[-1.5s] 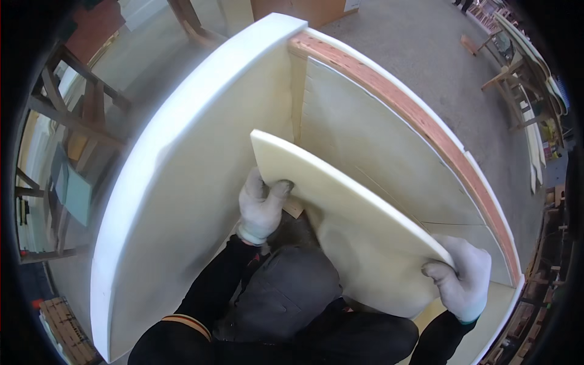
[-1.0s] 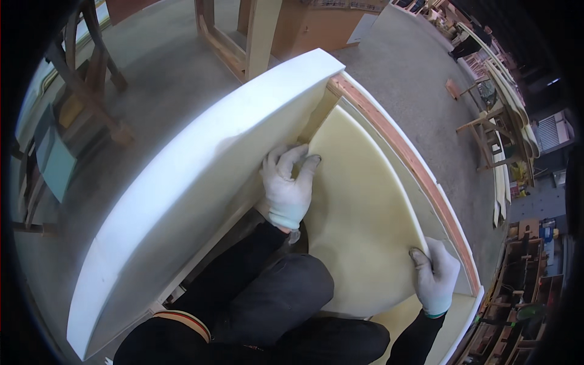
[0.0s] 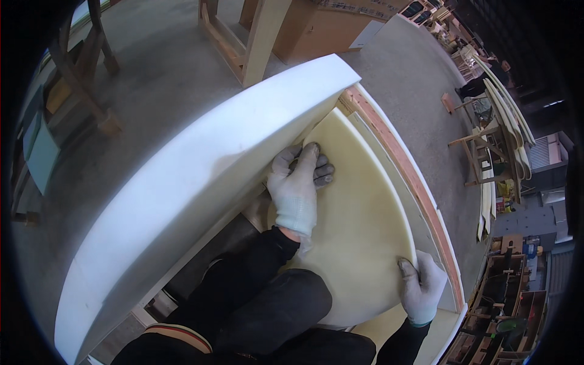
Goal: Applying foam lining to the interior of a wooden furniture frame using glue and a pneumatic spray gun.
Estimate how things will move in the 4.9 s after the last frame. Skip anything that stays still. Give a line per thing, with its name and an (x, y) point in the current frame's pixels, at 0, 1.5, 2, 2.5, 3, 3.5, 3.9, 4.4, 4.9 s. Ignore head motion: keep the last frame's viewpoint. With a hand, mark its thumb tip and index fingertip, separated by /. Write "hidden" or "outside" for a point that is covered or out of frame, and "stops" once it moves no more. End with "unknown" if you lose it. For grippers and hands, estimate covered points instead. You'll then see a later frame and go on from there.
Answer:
pale yellow foam sheet: (362, 233) (365, 226) (365, 230) (364, 230) (363, 235) (371, 234) (377, 234) (386, 233) (380, 249)
left hand: (312, 147)/(308, 148) (313, 131)/(317, 135) (318, 135)/(312, 131) (344, 164)/(331, 133) (359, 167)/(339, 122) (370, 169)/(343, 119) (372, 164)/(343, 118) (378, 166)/(343, 115) (376, 221)/(398, 205)
right hand: (404, 263)/(407, 255) (404, 247)/(408, 239) (401, 248)/(405, 239) (395, 257)/(402, 244) (384, 274)/(396, 257) (391, 263)/(403, 248) (401, 246)/(408, 237) (407, 244)/(413, 242) (407, 237)/(416, 242)

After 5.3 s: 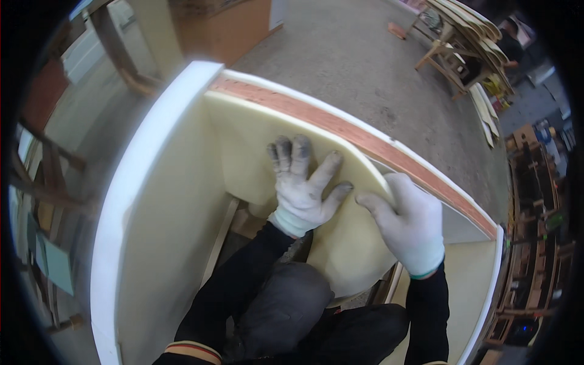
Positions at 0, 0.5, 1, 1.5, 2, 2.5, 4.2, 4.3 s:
pale yellow foam sheet: (343, 215) (342, 215) (363, 211) (374, 204) (384, 211) (384, 205) (414, 218) (415, 213)
left hand: (342, 185)/(339, 151) (338, 186)/(329, 148) (360, 218)/(374, 191) (361, 209)/(375, 181) (363, 210)/(377, 177) (393, 232)/(414, 219) (418, 245)/(443, 226) (419, 248)/(443, 230)
right hand: (365, 201)/(382, 187) (392, 267)/(404, 246) (421, 251)/(436, 239) (432, 228)/(445, 220) (432, 220)/(445, 213) (432, 216)/(448, 215) (463, 233)/(473, 235) (463, 232)/(473, 235)

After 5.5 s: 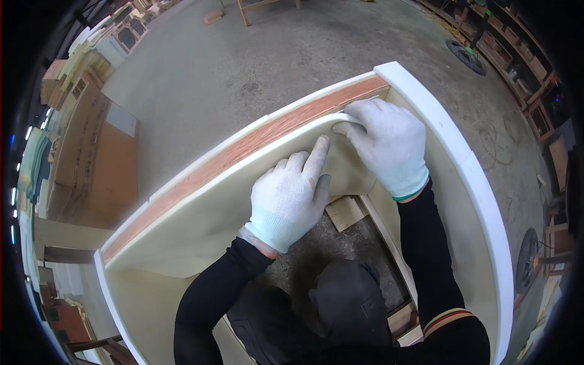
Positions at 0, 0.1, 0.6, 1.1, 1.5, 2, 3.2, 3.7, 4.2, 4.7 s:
pale yellow foam sheet: (251, 192) (254, 187) (255, 178) (265, 184) (278, 178) (283, 180) (282, 171) (271, 174) (261, 176) (259, 180)
left hand: (321, 180)/(321, 139) (323, 177)/(321, 136) (330, 161)/(334, 131) (361, 113)/(360, 106) (363, 118)/(363, 112) (345, 133)/(353, 128) (356, 101)/(351, 102) (357, 111)/(352, 102) (341, 124)/(340, 114) (333, 132)/(342, 116)
right hand: (346, 129)/(354, 112) (348, 128)/(355, 111) (375, 123)/(381, 113) (371, 153)/(410, 129) (367, 150)/(394, 125) (373, 159)/(394, 136) (372, 124)/(365, 137) (373, 121)/(365, 134) (366, 145)/(370, 142) (368, 149)/(377, 136)

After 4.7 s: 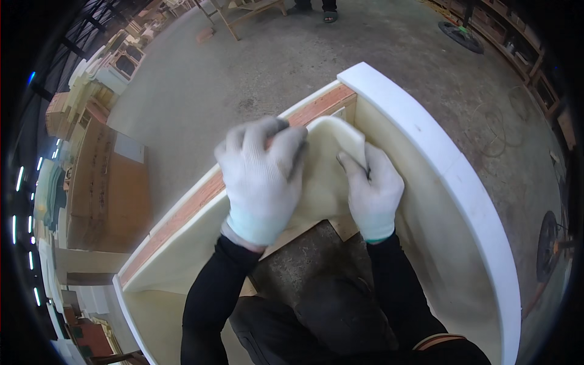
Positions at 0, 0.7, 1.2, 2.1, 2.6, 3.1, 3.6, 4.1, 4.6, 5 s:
pale yellow foam sheet: (233, 212) (232, 217) (230, 214) (229, 213) (226, 207) (225, 211) (222, 208) (225, 206) (229, 208) (241, 196)
left hand: (298, 155)/(303, 137) (306, 178)/(319, 144) (297, 176)/(311, 138) (302, 176)/(313, 140) (340, 126)/(347, 102) (350, 120)/(344, 116) (348, 112)/(339, 108) (347, 109)/(341, 103) (321, 133)/(314, 114) (331, 150)/(332, 131)
right hand: (346, 163)/(355, 148) (358, 141)/(375, 128) (367, 149)/(381, 137) (356, 133)/(370, 125) (355, 133)/(368, 118) (358, 179)/(380, 154) (348, 152)/(360, 121) (352, 141)/(361, 114) (345, 145)/(361, 112) (340, 178)/(356, 150)

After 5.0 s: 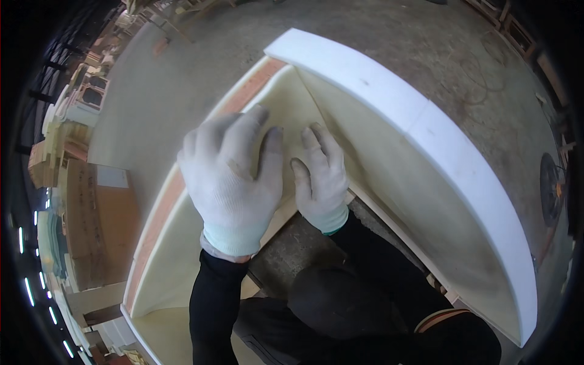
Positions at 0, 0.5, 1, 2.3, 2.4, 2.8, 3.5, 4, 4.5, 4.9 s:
pale yellow foam sheet: (224, 196) (212, 185) (212, 178) (241, 186) (241, 186) (241, 186) (234, 170) (236, 140) (244, 109) (239, 107)
left hand: (268, 135)/(262, 114) (290, 163)/(293, 144) (275, 173)/(279, 153) (270, 279)/(274, 266) (267, 283)/(270, 271) (243, 278)/(247, 273) (212, 295)/(207, 289) (200, 287)/(201, 280) (230, 286)/(235, 276) (238, 286)/(234, 279)
right hand: (299, 160)/(306, 126) (299, 140)/(313, 104) (294, 130)/(311, 90) (325, 186)/(325, 179) (329, 181)/(323, 177) (346, 153)/(341, 155) (227, 278)/(216, 273) (173, 308)/(160, 305) (169, 304)/(161, 298) (181, 304)/(177, 299)

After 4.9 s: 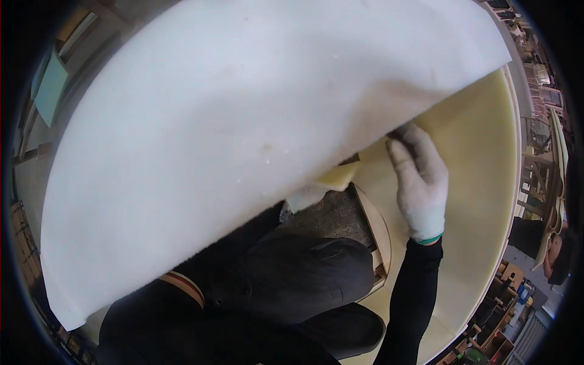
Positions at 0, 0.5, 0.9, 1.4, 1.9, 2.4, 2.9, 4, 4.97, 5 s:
pale yellow foam sheet: (454, 214) (452, 212) (451, 213) (456, 216) (452, 215) (454, 213) (458, 215) (444, 196) (446, 202) (446, 200)
left hand: (326, 164)/(334, 157) (339, 146)/(343, 144) (339, 153)/(345, 149) (336, 141)/(345, 133) (337, 134)/(334, 129) (348, 118)/(345, 116) (360, 101)/(373, 105) (350, 110)/(344, 114) (352, 111)/(352, 112) (352, 111)/(351, 111)
right hand: (397, 146)/(396, 125) (359, 143)/(358, 124) (358, 132)/(360, 113) (364, 140)/(370, 125) (357, 147)/(363, 131) (361, 143)/(366, 129) (369, 133)/(371, 117) (356, 138)/(360, 118) (382, 168)/(384, 157) (382, 168)/(384, 157)

